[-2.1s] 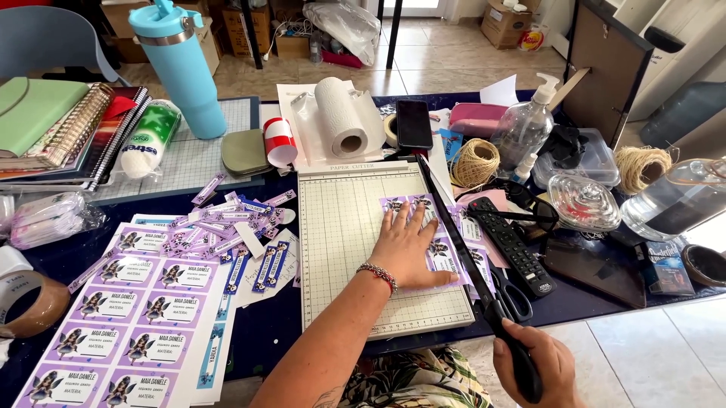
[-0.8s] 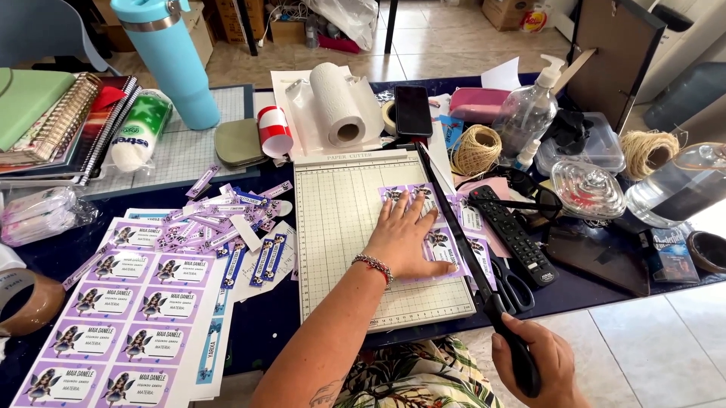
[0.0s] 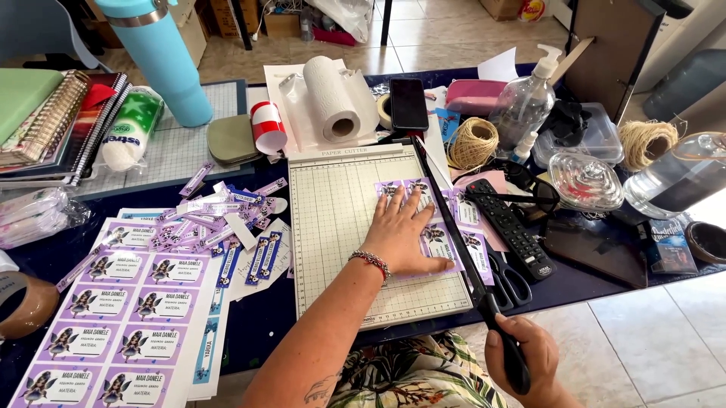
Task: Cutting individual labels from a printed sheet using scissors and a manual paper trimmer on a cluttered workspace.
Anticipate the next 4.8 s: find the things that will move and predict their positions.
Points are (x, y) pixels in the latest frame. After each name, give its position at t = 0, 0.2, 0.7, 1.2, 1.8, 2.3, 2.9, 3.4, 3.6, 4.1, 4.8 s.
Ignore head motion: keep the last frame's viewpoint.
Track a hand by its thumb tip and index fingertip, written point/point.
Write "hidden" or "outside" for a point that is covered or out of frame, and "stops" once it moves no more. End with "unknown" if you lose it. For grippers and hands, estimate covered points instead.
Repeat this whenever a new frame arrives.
black paper trimmer blade arm: (473, 273) (471, 274) (487, 257) (485, 259) (486, 257) (484, 251) (485, 256) (482, 264) stops
small purple label sheet: (417, 227) (416, 226) (418, 222) (416, 224) (416, 221) (416, 219) (429, 228) (433, 225) (433, 224) (419, 239) (385, 233)
thin paper trimming: hidden hidden hidden hidden hidden hidden (467, 249) (485, 243) (497, 239) (495, 257) (533, 198)
left hand: (455, 268)/(432, 207) (455, 269)/(434, 205) (455, 262)/(432, 198) (442, 256)/(429, 212) (443, 254)/(439, 218) (453, 221)/(458, 215) (467, 242)/(475, 234) (473, 239)/(472, 233) (462, 237)/(471, 234) (443, 312)/(427, 262) (404, 274)/(397, 242)
right hand: (493, 338)/(507, 325) (491, 340)/(504, 327) (510, 307)/(521, 291) (512, 311)/(522, 297) (499, 311)/(517, 292) (511, 297)/(524, 286) (487, 313)/(514, 274) (489, 271)/(487, 252) (521, 245)/(514, 238) (504, 266)/(501, 265) (538, 212)/(537, 201)

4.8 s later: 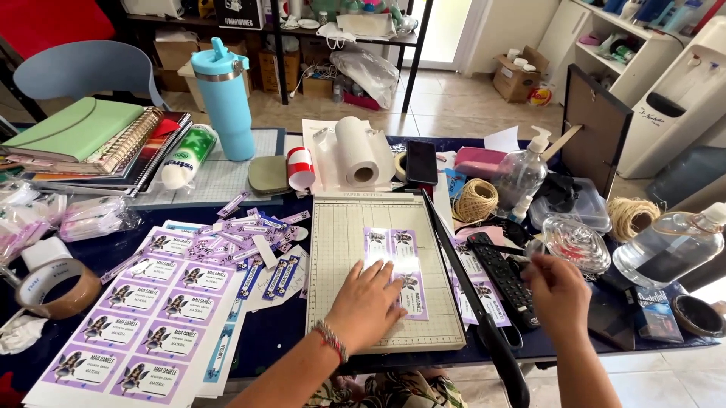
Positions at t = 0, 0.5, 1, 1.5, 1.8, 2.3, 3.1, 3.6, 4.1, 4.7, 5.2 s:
small purple label sheet: (394, 272) (413, 271) (420, 276) (424, 279) (425, 284) (425, 278) (427, 281) (425, 271) stops
left hand: (407, 311)/(404, 281) (450, 310)/(433, 263) (456, 315)/(441, 267) (449, 296)/(439, 265) (453, 306)/(438, 271) (459, 301)/(439, 264) (460, 313)/(440, 265) (458, 299)/(437, 254) (455, 296)/(436, 251) (460, 306)/(439, 251) (461, 302)/(439, 250)
right hand: (533, 269)/(532, 259) (531, 294)/(541, 268) (526, 308)/(522, 297) (464, 338)/(463, 329) (457, 337)/(463, 316) (469, 327)/(476, 317) (500, 376)/(492, 330) (503, 368)/(494, 327) (494, 375)/(488, 334) (481, 370)/(488, 325) (483, 366)/(487, 325)

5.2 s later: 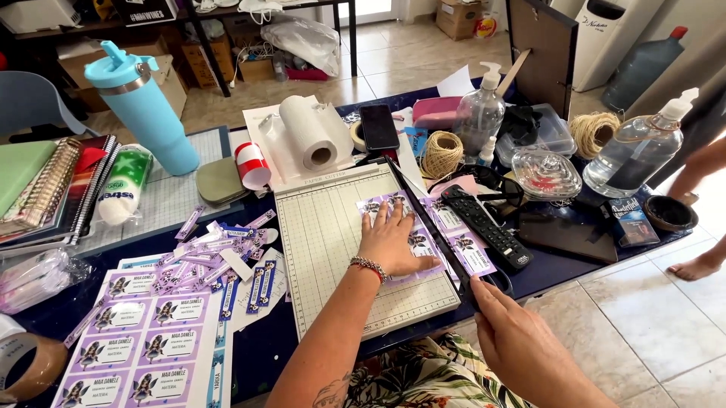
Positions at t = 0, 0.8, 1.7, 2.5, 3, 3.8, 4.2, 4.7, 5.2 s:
black paper trimmer blade arm: (457, 267) (453, 272) (473, 238) (466, 215) (469, 223) (451, 241) stops
small purple label sheet: (400, 237) (399, 238) (401, 237) (396, 235) (396, 235) (415, 227) stops
folded white paper offcut: hidden hidden hidden (368, 194) (295, 202) stops
left hand: (445, 261)/(413, 213) (443, 268)/(414, 218) (435, 253)/(408, 205) (371, 196)/(383, 198) (378, 244)/(356, 195) (426, 256)/(400, 209) stops
right hand: (478, 318)/(474, 277) (474, 326)/(469, 286) (500, 310)/(505, 258) (497, 249)/(501, 210) (495, 260)/(500, 220) (484, 292)/(493, 283) (482, 296)/(490, 288) stops

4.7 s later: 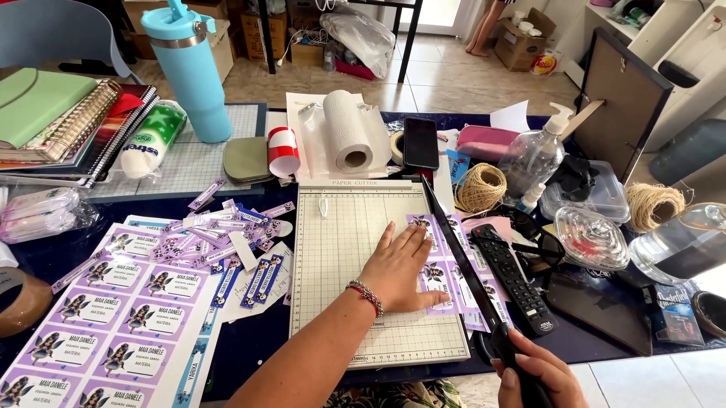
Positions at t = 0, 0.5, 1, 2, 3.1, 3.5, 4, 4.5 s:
black paper trimmer blade arm: (482, 298) (482, 300) (482, 301) (482, 304) (475, 314) (474, 314) (470, 315) (492, 304)
right hand: (507, 371)/(518, 362) (506, 372)/(519, 365) (507, 368)/(515, 366) (504, 366)/(515, 361) (490, 387)/(500, 376) (488, 389)/(499, 380) (484, 394)/(494, 385) (511, 358)/(522, 349)

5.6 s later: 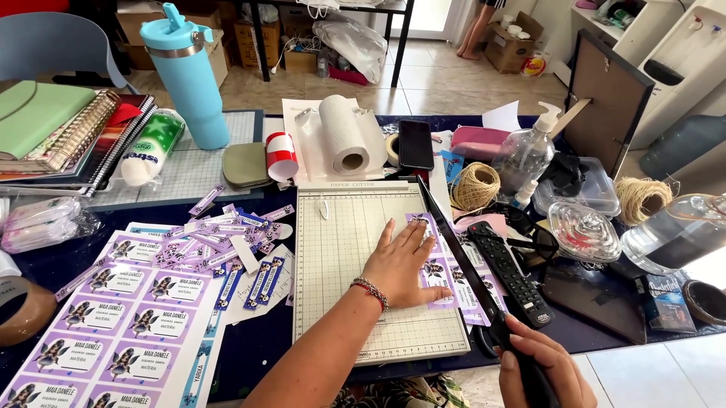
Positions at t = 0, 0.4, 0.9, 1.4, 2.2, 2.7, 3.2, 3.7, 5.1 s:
black paper trimmer blade arm: (484, 297) (483, 297) (486, 303) (489, 303) (476, 309) (476, 309) (474, 305) (475, 307) (508, 292)
small purple label sheet: (431, 261) (431, 260) (433, 260) (435, 260) (434, 261) (436, 261) (438, 260) (436, 259) (411, 281)
left hand: (452, 293)/(434, 236) (452, 292)/(433, 236) (453, 294)/(435, 236) (454, 293)/(437, 236) (459, 300)/(437, 237) (460, 300)/(438, 237) (461, 293)/(441, 235) (455, 284)/(444, 247) (442, 311)/(421, 272)
right hand: (504, 349)/(510, 343) (500, 353)/(507, 348) (504, 354)/(511, 350) (508, 353)/(515, 348) (495, 373)/(502, 369) (491, 380)/(502, 374) (492, 379)/(501, 371) (491, 381)/(501, 374) (533, 333)/(539, 327)

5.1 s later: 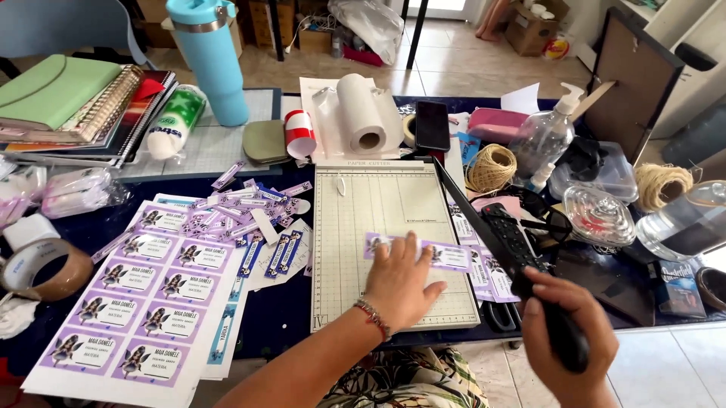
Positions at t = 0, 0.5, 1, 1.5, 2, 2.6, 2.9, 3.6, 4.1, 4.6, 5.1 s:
black paper trimmer blade arm: (510, 263) (513, 261) (519, 261) (502, 274) (485, 275) stops
small purple label sheet: (417, 253) (416, 254) (416, 254) (448, 246) (452, 239) (430, 237) stops
left hand: (446, 284)/(428, 247) (457, 209)/(470, 207) (440, 215)/(437, 196) (426, 258)/(448, 228) (445, 259)/(446, 242) (446, 256)/(450, 241) (446, 257)/(449, 241) (446, 257)/(450, 242) (446, 254)/(450, 238) (452, 266)/(453, 243) (454, 268)/(457, 240)
right hand: (532, 302)/(538, 296) (540, 285)/(543, 283) (544, 287)/(545, 284) (521, 316)/(520, 304) (503, 330)/(501, 324) (499, 335)/(496, 329) stops

